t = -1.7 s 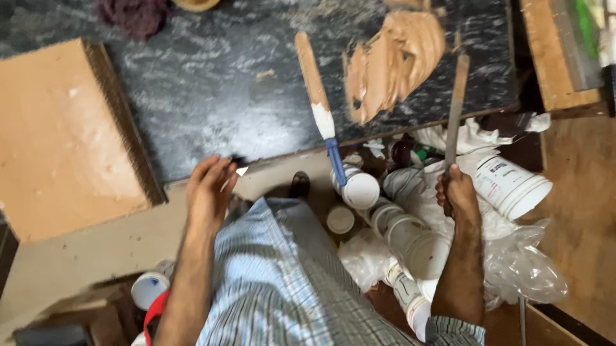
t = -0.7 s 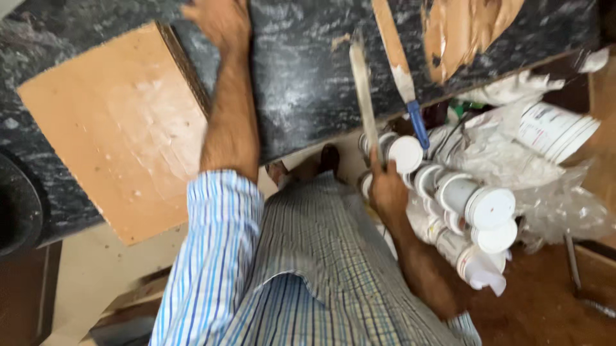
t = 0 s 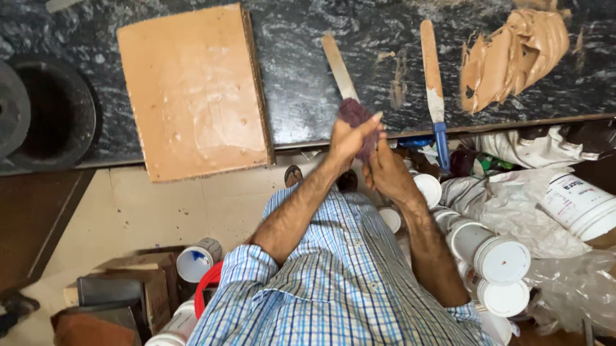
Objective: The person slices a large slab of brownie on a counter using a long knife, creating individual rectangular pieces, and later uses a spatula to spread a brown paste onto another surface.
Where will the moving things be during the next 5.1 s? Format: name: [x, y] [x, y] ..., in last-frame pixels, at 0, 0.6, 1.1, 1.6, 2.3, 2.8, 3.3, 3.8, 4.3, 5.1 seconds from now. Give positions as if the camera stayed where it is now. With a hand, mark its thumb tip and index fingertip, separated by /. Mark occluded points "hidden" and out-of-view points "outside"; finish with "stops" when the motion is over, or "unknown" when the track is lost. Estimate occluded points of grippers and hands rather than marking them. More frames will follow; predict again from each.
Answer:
long knife with dark handle: [346, 91] [383, 145] [352, 109] [389, 158] [387, 114] [349, 168] [254, 178] [179, 134] [175, 146] [191, 151]
maroon cloth: [357, 123] [323, 74] [359, 114] [322, 8] [303, 35] [303, 35] [303, 35] hidden hidden hidden
frosted brownie slab on board: [195, 94] [195, 94] [195, 94] [195, 94] [195, 94] [195, 94] [199, 107] [207, 112] [218, 125] [221, 133]
left hand: [378, 116]/[378, 121] [323, 47]/[333, 56] [365, 91]/[368, 95] outside/[325, 4] [280, 184]/[274, 177] [201, 179]/[200, 169] [215, 178]/[210, 160] [217, 175]/[219, 159] stops
right hand: [370, 150]/[367, 148] [415, 194]/[413, 205] [375, 157]/[374, 164] [418, 205]/[411, 208] [423, 189]/[416, 153] [331, 189]/[338, 180] [232, 213]/[256, 184] [175, 188]/[186, 180] [172, 189]/[184, 188] [183, 186]/[194, 185]

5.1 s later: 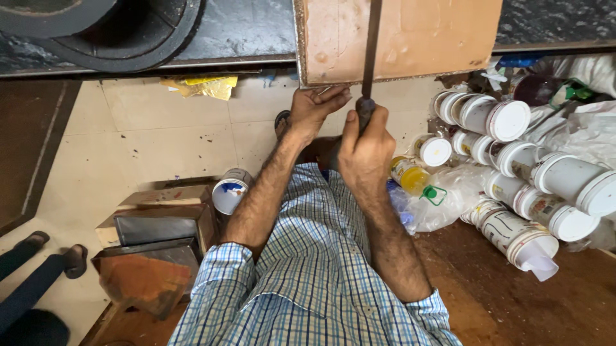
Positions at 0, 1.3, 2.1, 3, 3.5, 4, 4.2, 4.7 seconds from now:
long knife with dark handle: [371, 62] [420, 56] [448, 46] [445, 50] [453, 43] [502, 0] outside outside
frosted brownie slab on board: [398, 38] [388, 37] [380, 33] [380, 37] [376, 34] [384, 16] [395, 2] outside
left hand: [342, 101]/[342, 86] [335, 92]/[330, 74] [328, 90]/[321, 71] [330, 92]/[321, 73] [328, 90]/[321, 73] [331, 95]/[326, 85] stops
right hand: [353, 114]/[364, 112] [400, 102]/[409, 99] [428, 90]/[436, 90] [426, 91]/[434, 89] [437, 81]/[445, 80] [464, 49]/[466, 43] [421, 26]/[442, 1] outside

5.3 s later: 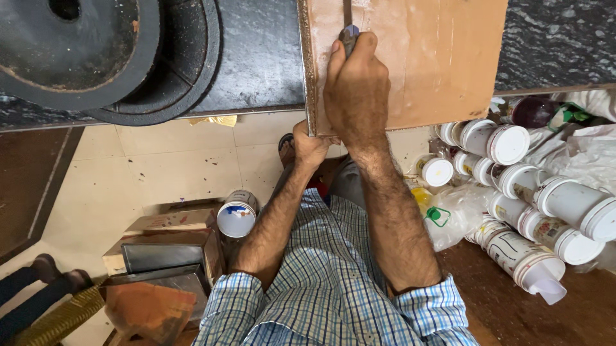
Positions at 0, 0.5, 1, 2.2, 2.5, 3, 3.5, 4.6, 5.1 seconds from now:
long knife with dark handle: [348, 24] [351, 23] [354, 23] [362, 20] [358, 15] [351, 32] [360, 90] [353, 194] [447, 185]
frosted brownie slab on board: [402, 62] [404, 62] [404, 61] [407, 66] [397, 60] [394, 60] [403, 80] [398, 113] [390, 77]
left hand: [336, 130]/[334, 129] [337, 131]/[335, 128] [337, 132]/[335, 128] [339, 128]/[337, 131] [332, 129]/[333, 132] [327, 127]/[331, 124] [343, 117]/[341, 113] [338, 131]/[341, 111] [343, 120]/[336, 109]
right hand: [337, 42]/[350, 50] [341, 41]/[351, 48] [344, 41]/[357, 47] [350, 35]/[362, 41] [344, 34]/[362, 38] [340, 58]/[360, 61] [350, 119]/[368, 121] [350, 261]/[364, 261] [415, 279]/[425, 277]

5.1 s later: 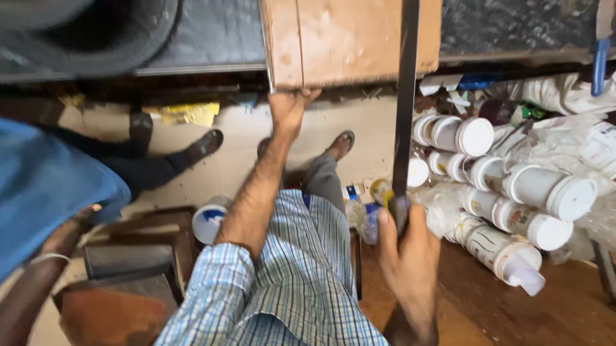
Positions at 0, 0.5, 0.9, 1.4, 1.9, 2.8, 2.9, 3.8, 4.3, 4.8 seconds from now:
long knife with dark handle: [405, 115] outside outside outside outside outside outside [340, 94] [332, 102] [329, 120]
frosted brownie slab on board: [351, 40] [343, 17] [350, 26] [344, 24] [345, 25] [341, 33] [340, 37] [350, 65] [343, 74] [343, 69]
left hand: [310, 86]/[303, 75] [310, 100]/[310, 94] [310, 111]/[313, 113] [316, 109]/[307, 104] [311, 107]/[310, 109] [305, 111]/[307, 111] [304, 112]/[308, 112] [317, 86]/[311, 72] [313, 84]/[306, 70] [311, 86]/[303, 69]
right hand: [383, 214]/[393, 215] [329, 10]/[340, 25] outside outside outside outside outside [335, 133]/[352, 134] [327, 137]/[344, 136] [323, 166]/[342, 162]

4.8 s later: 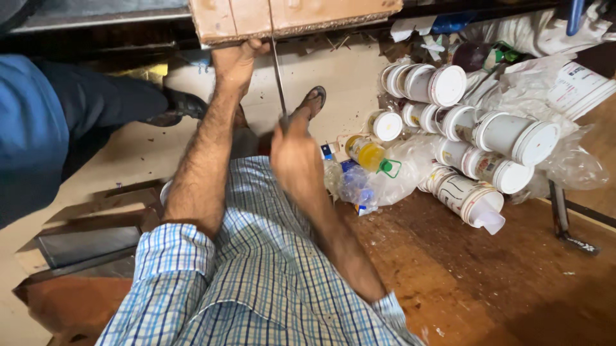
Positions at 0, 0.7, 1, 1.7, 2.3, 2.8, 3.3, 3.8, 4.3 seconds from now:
long knife with dark handle: [279, 82] outside outside outside outside outside outside outside outside
frosted brownie slab on board: [294, 19] outside outside outside outside outside outside outside outside
left hand: [258, 41]/[247, 20] [273, 59]/[273, 53] [272, 69]/[264, 55] [275, 70]/[267, 58] [278, 68]/[272, 63] [268, 75]/[261, 68] [261, 78]/[252, 69] [271, 79]/[266, 75] [274, 71]/[272, 68]
right hand: [277, 135]/[297, 128] [333, 61]/[339, 66] outside outside outside outside outside outside outside

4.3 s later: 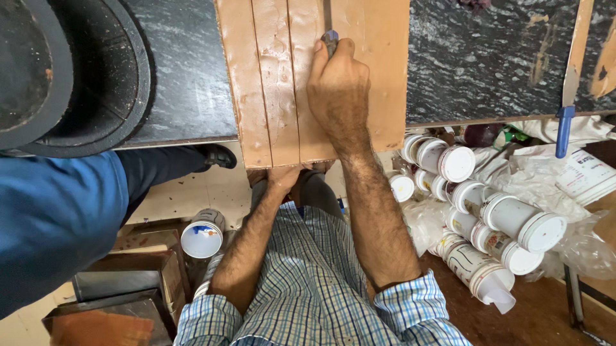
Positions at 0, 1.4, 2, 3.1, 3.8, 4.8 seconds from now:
long knife with dark handle: [328, 26] [325, 43] [326, 107] [324, 178] [409, 163] [367, 28]
frosted brownie slab on board: [316, 77] [311, 85] [311, 100] [312, 132] [310, 94] [304, 73]
left hand: [303, 160]/[301, 157] [301, 152]/[300, 149] [306, 145]/[300, 132] [305, 145]/[295, 130] [319, 152]/[312, 145] [320, 156]/[313, 150]
right hand: [321, 42]/[328, 57] [317, 58]/[334, 65] [318, 133]/[334, 138] [320, 218]/[334, 215] [386, 240]/[392, 238] [356, 56]/[367, 66]

